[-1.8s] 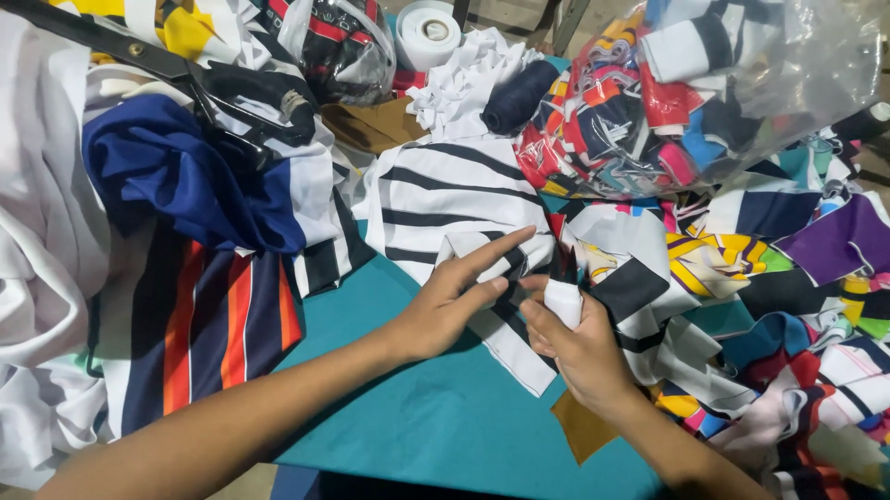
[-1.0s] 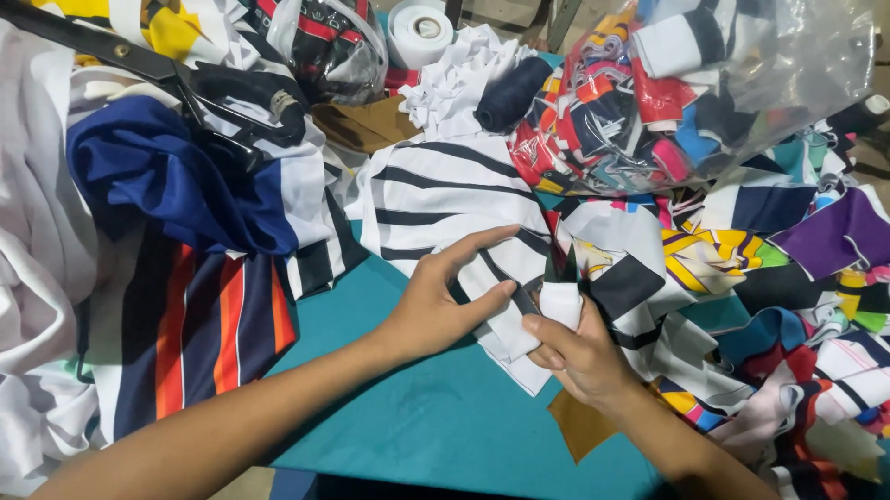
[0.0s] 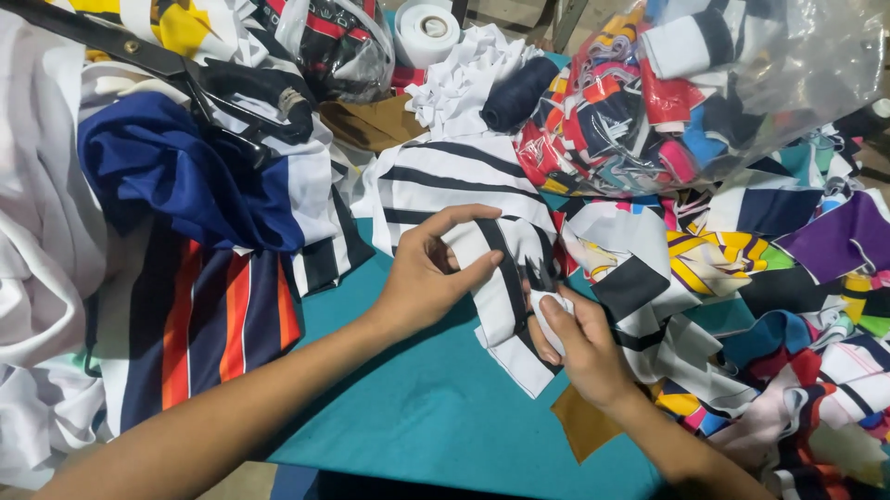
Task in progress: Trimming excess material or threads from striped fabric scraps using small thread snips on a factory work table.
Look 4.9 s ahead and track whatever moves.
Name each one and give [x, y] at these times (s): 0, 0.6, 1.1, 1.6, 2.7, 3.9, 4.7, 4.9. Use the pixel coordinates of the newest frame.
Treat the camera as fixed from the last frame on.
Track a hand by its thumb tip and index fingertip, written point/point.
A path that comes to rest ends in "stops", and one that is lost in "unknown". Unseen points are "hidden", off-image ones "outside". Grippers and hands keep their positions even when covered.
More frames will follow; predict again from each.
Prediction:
black-and-white striped fabric: [484, 243] [492, 251] stops
left hand: [499, 255]/[499, 206] [506, 271]/[506, 214] [509, 278]/[514, 221] [507, 271]/[510, 217] [509, 272]/[514, 220] [510, 272]/[510, 218] [514, 284]/[517, 225] [513, 280]/[514, 223]
right hand: [543, 292]/[527, 324] [551, 292]/[528, 333] [543, 292]/[525, 323] [541, 294]/[524, 324] [542, 293]/[529, 327] [540, 298]/[517, 315] [539, 299]/[512, 303] [540, 299]/[514, 306]

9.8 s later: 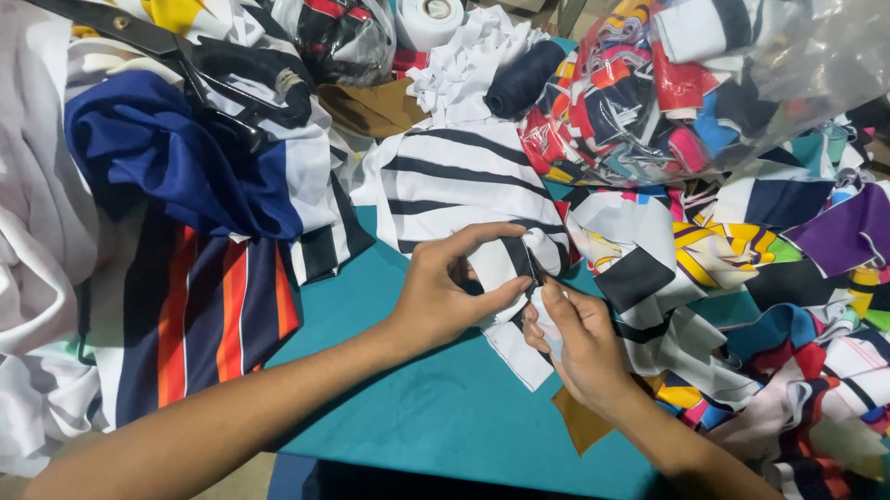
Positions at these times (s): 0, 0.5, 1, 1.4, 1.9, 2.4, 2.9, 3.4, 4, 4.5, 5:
left hand: [526, 283]/[522, 231] [526, 287]/[524, 235] [527, 290]/[527, 235] [529, 288]/[530, 233] [523, 278]/[530, 229] [526, 297]/[542, 232] [513, 296]/[528, 234] [514, 293]/[528, 226] [510, 295]/[527, 228] stops
right hand: [546, 288]/[517, 303] [546, 286]/[519, 307] [547, 287]/[520, 306] [546, 286]/[517, 303] [550, 282]/[530, 312] [546, 285]/[528, 320] [544, 287]/[532, 323] stops

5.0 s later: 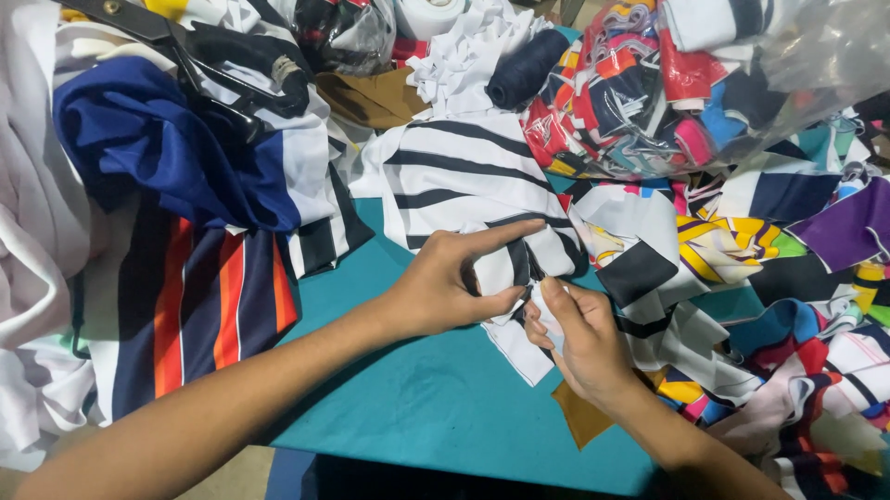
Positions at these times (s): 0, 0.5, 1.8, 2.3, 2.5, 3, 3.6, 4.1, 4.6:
left hand: [507, 293]/[530, 228] [512, 295]/[536, 229] [525, 278]/[530, 223] [525, 279]/[531, 221] [525, 279]/[530, 217] [524, 281]/[532, 216] [525, 288]/[535, 216] [525, 283]/[533, 215] [523, 274]/[531, 211]

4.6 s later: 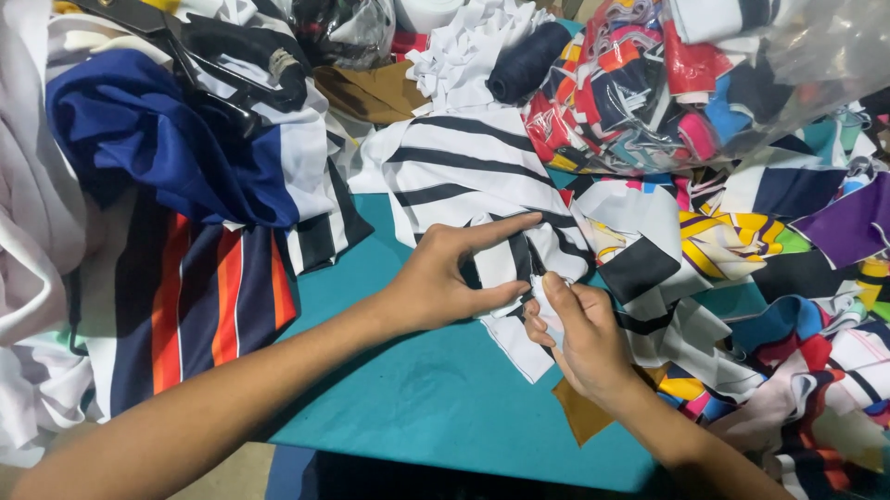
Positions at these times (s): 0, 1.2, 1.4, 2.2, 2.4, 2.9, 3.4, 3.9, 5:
black-and-white striped fabric: [505, 256] [505, 258] [504, 247] [507, 246] [507, 245] [507, 246] [509, 250] [511, 253] [498, 234]
left hand: [524, 271]/[532, 207] [521, 251]/[529, 202] [519, 251]/[527, 205] [526, 265]/[528, 215] [525, 266]/[524, 216] [528, 267]/[527, 214] [532, 269]/[531, 217] [533, 275]/[532, 219] [524, 256]/[521, 194]

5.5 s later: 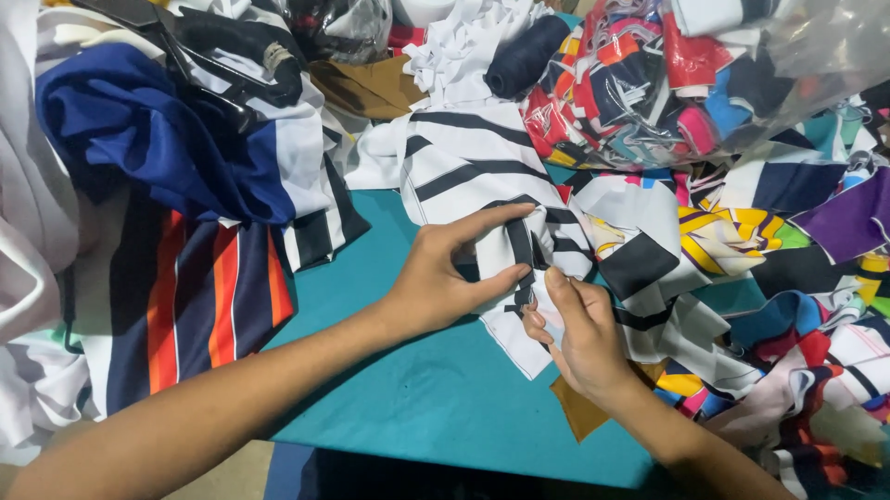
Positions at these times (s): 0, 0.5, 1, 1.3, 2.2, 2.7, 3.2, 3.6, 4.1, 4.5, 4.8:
left hand: [526, 271]/[530, 208] [527, 274]/[530, 209] [527, 269]/[529, 203] [528, 267]/[529, 200] [527, 271]/[530, 199] [528, 272]/[532, 200] [532, 279]/[539, 208] [533, 282]/[539, 212] [531, 283]/[536, 217] [532, 270]/[536, 195] [512, 240]/[509, 197]

